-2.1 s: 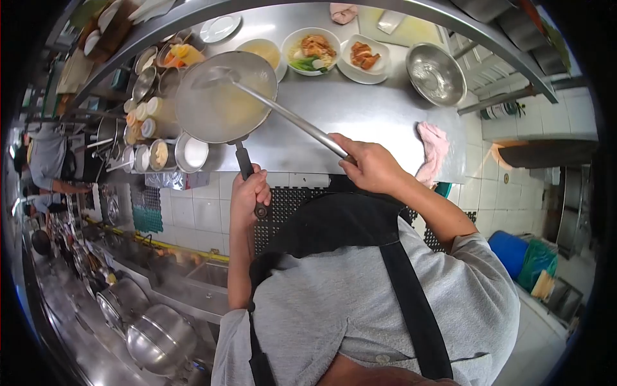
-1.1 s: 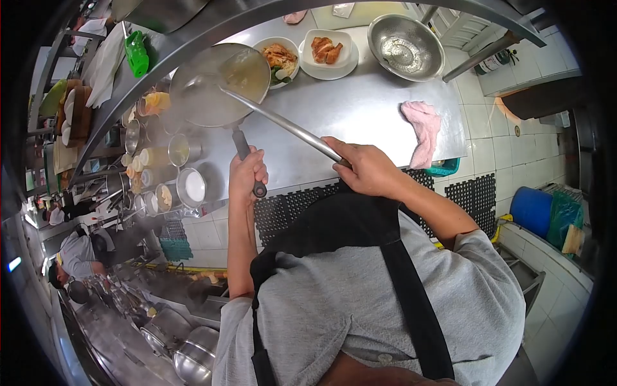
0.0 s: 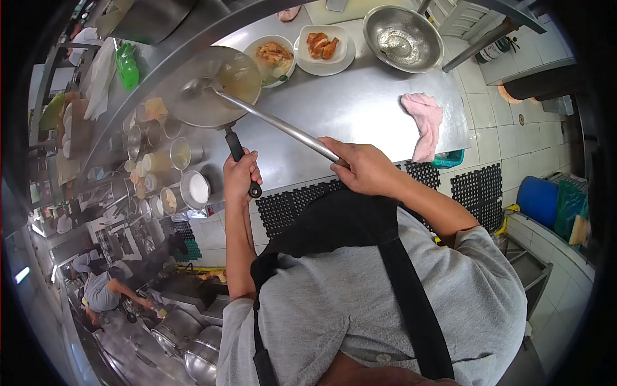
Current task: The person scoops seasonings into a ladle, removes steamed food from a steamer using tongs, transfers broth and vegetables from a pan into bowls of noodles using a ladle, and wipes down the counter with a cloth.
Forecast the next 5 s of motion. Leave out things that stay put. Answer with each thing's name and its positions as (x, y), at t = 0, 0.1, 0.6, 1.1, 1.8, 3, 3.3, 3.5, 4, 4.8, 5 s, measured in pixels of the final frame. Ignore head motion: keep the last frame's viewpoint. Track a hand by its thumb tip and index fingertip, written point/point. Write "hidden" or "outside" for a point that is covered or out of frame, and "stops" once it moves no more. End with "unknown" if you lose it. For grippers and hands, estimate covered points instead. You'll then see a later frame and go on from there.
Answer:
silver pan with black handle: (211, 87) (211, 86) (208, 83) (208, 79) (186, 101) (172, 128) (188, 158) (197, 177) (243, 252) (343, 349) (310, 352)
long metal ladle with wooden handle: (267, 118) (267, 117) (270, 115) (272, 114) (336, 85) (328, 102) (319, 101) (321, 97) (265, 194) (354, 341) (328, 356)
left hand: (255, 152)/(250, 155) (255, 151)/(250, 155) (254, 149)/(248, 153) (254, 147)/(249, 150) (232, 158)/(228, 166) (216, 192)/(213, 195) (232, 243)/(231, 244) (243, 264)/(241, 265) (314, 303)/(312, 304) (380, 344)/(383, 345) (343, 351)/(348, 352)
right hand: (338, 168)/(324, 137) (338, 168)/(324, 138) (339, 167)/(326, 136) (342, 167)/(327, 136) (367, 149)/(364, 125) (367, 156)/(362, 131) (371, 148)/(361, 119) (383, 137)/(369, 111) (349, 202)/(325, 194) (361, 351)/(360, 342) (338, 365)/(330, 358)

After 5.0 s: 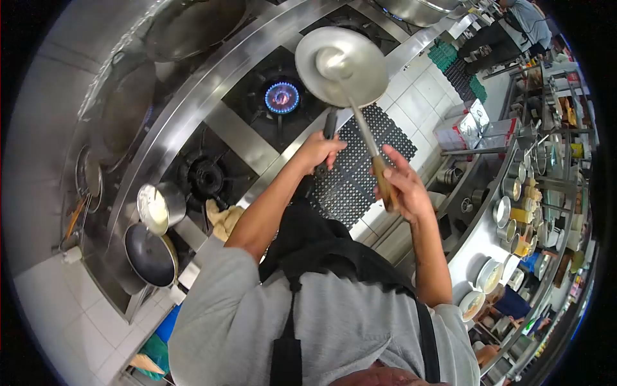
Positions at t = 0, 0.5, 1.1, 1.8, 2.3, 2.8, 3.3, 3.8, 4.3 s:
silver pan with black handle: (341, 68) (357, 24) stops
long metal ladle with wooden handle: (362, 123) (377, 46) (374, 52) (371, 58) stops
beige cloth: (224, 219) (224, 219) (224, 219) (246, 217) (326, 93) (295, 3) (285, 29) (324, 74) (274, 177)
left hand: (346, 145)/(335, 147) (380, 77)/(369, 77) (270, 246)/(273, 247) (259, 227)/(250, 213) (282, 215)/(275, 203) (309, 202)/(309, 205) (331, 222)/(329, 225) (335, 275)/(333, 273) (302, 306)/(303, 303)
right hand: (387, 169)/(384, 149) (393, 73)/(398, 74) (350, 181)/(347, 173) (344, 192)/(343, 186) (320, 78)/(317, 77) outside (279, 34)/(280, 35) (326, 74)/(325, 70) (266, 178)/(272, 163)

